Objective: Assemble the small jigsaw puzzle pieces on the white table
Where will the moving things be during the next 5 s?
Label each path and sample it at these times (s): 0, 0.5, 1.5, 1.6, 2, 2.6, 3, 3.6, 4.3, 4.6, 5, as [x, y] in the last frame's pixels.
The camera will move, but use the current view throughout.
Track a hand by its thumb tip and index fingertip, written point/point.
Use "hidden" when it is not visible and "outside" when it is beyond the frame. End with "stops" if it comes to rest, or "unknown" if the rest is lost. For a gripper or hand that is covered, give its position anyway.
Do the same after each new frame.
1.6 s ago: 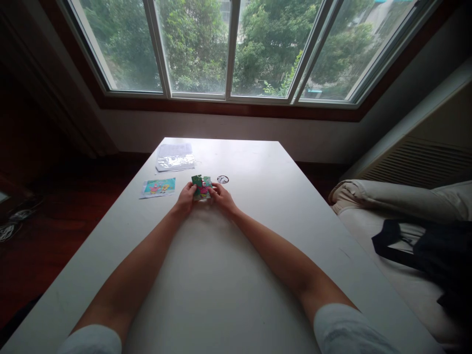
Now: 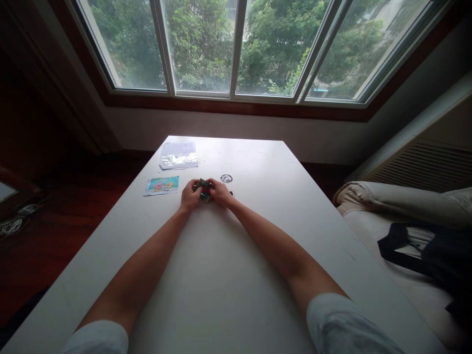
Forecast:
small turquoise jigsaw puzzle pieces: [203, 190] [204, 194] [211, 194] [211, 194] [211, 194] [209, 197] [208, 197] [209, 197] [209, 198] [208, 197] [204, 197]
left hand: [202, 188]/[202, 182] [198, 187]/[201, 182] [208, 193]/[208, 190] [208, 192]/[208, 192] [206, 193]/[207, 190] [207, 192]/[207, 191] [205, 190]/[206, 189] [206, 192]/[207, 191] [204, 192]/[203, 190] [202, 192]/[203, 190] [199, 187]/[201, 187]
right hand: [211, 190]/[205, 185] [210, 192]/[205, 186] [211, 186]/[210, 188] [212, 185]/[210, 187] [214, 187]/[210, 185] [213, 187]/[210, 184] [213, 192]/[208, 186] [213, 190]/[209, 182] [214, 197]/[215, 192] [214, 205]/[216, 194] [213, 197]/[215, 194]

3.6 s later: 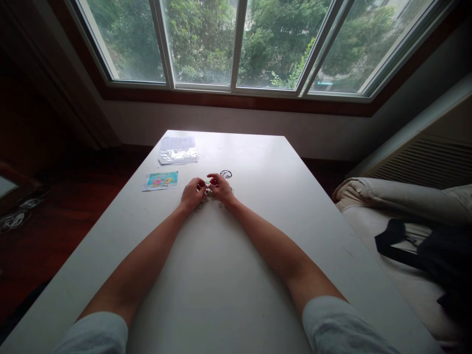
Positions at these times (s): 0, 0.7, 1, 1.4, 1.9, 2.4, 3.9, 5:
small turquoise jigsaw puzzle pieces: [208, 193] [208, 194] [207, 193] [203, 193] [202, 194] [203, 194] [205, 194] [198, 195]
left hand: [205, 187]/[205, 187] [202, 188]/[202, 186] [200, 187]/[202, 186] [198, 183]/[199, 183] [197, 183]/[198, 181] [194, 186]/[196, 183] [198, 180]/[201, 183] [192, 178]/[192, 184]
right hand: [212, 186]/[208, 177] [213, 193]/[214, 187] [212, 201]/[215, 190] [211, 192]/[213, 190] [213, 193]/[209, 190] [212, 192]/[210, 187] [216, 188]/[214, 188] [202, 208]/[201, 203]

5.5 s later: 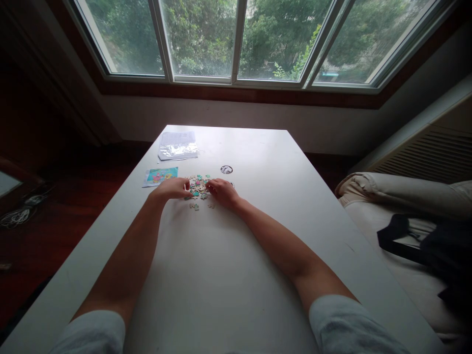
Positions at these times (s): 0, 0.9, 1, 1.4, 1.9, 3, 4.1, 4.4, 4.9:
left hand: [192, 195]/[187, 192] [189, 192]/[194, 192] [189, 190]/[194, 192] [193, 191]/[190, 192] [200, 188]/[201, 186] [204, 187]/[201, 189] [205, 187]/[205, 187] [199, 185]/[196, 187] [193, 198]/[190, 196]

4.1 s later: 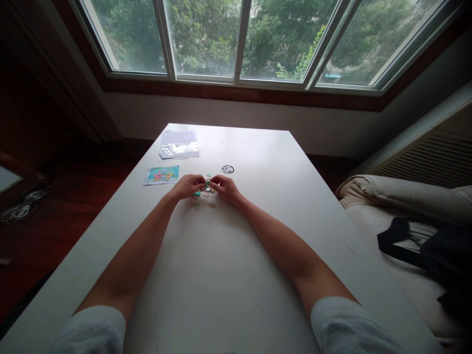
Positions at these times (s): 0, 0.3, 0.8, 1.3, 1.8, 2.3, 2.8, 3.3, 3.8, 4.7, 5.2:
left hand: [206, 186]/[206, 187] [201, 185]/[197, 186] [194, 197]/[192, 195] [198, 196]/[195, 195] [199, 191]/[199, 190] [202, 187]/[201, 189] [196, 193]/[199, 184] [195, 186]/[198, 187] [195, 181]/[196, 181] [201, 183]/[202, 183] [200, 182]/[200, 180]
right hand: [211, 184]/[211, 185] [212, 183]/[213, 185] [209, 187]/[208, 188] [204, 195]/[204, 194] [206, 190]/[207, 190] [209, 187]/[209, 188] [209, 187]/[207, 183] [205, 193]/[204, 188] [209, 188]/[204, 184] [207, 191]/[207, 183] [206, 192]/[207, 187]

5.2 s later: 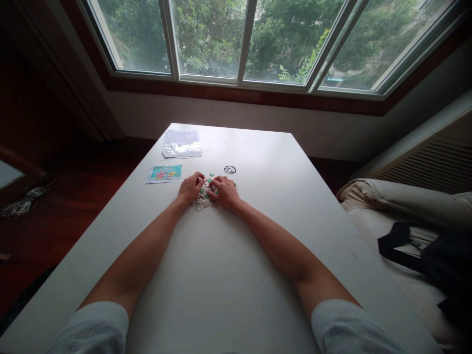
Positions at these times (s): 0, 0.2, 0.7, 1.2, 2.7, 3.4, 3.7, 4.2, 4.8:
left hand: [203, 181]/[204, 180] [202, 182]/[205, 180] [207, 191]/[210, 186] [206, 188]/[209, 184] [209, 186]/[209, 185] [211, 186]/[210, 186] [207, 182]/[205, 185] [197, 182]/[199, 172] [199, 181]/[200, 179]
right hand: [209, 192]/[210, 187] [210, 191]/[210, 184] [215, 186]/[214, 184] [216, 186]/[212, 182] [215, 185]/[214, 184] [215, 184]/[216, 185] [215, 183]/[215, 186] [210, 190]/[207, 183] [213, 186]/[210, 184]

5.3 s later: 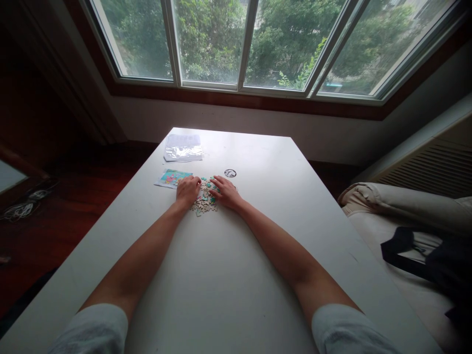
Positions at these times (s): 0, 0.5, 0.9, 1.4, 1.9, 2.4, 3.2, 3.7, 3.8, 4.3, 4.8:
left hand: [200, 184]/[201, 184] [197, 183]/[201, 180] [204, 186]/[206, 184] [201, 185]/[204, 184] [200, 181]/[203, 181] [191, 180]/[195, 179] [191, 181]/[195, 181] [195, 183]/[199, 183] [195, 183]/[199, 183] [199, 184]/[202, 183] [218, 202]/[214, 182]
right hand: [211, 191]/[209, 181] [214, 189]/[211, 188] [210, 194]/[214, 188] [218, 188]/[214, 186] [215, 189]/[210, 184] [210, 199]/[207, 187] [206, 193]/[203, 193] [210, 187]/[205, 184] [210, 188]/[205, 185] [220, 176]/[211, 177] [232, 173]/[227, 177]

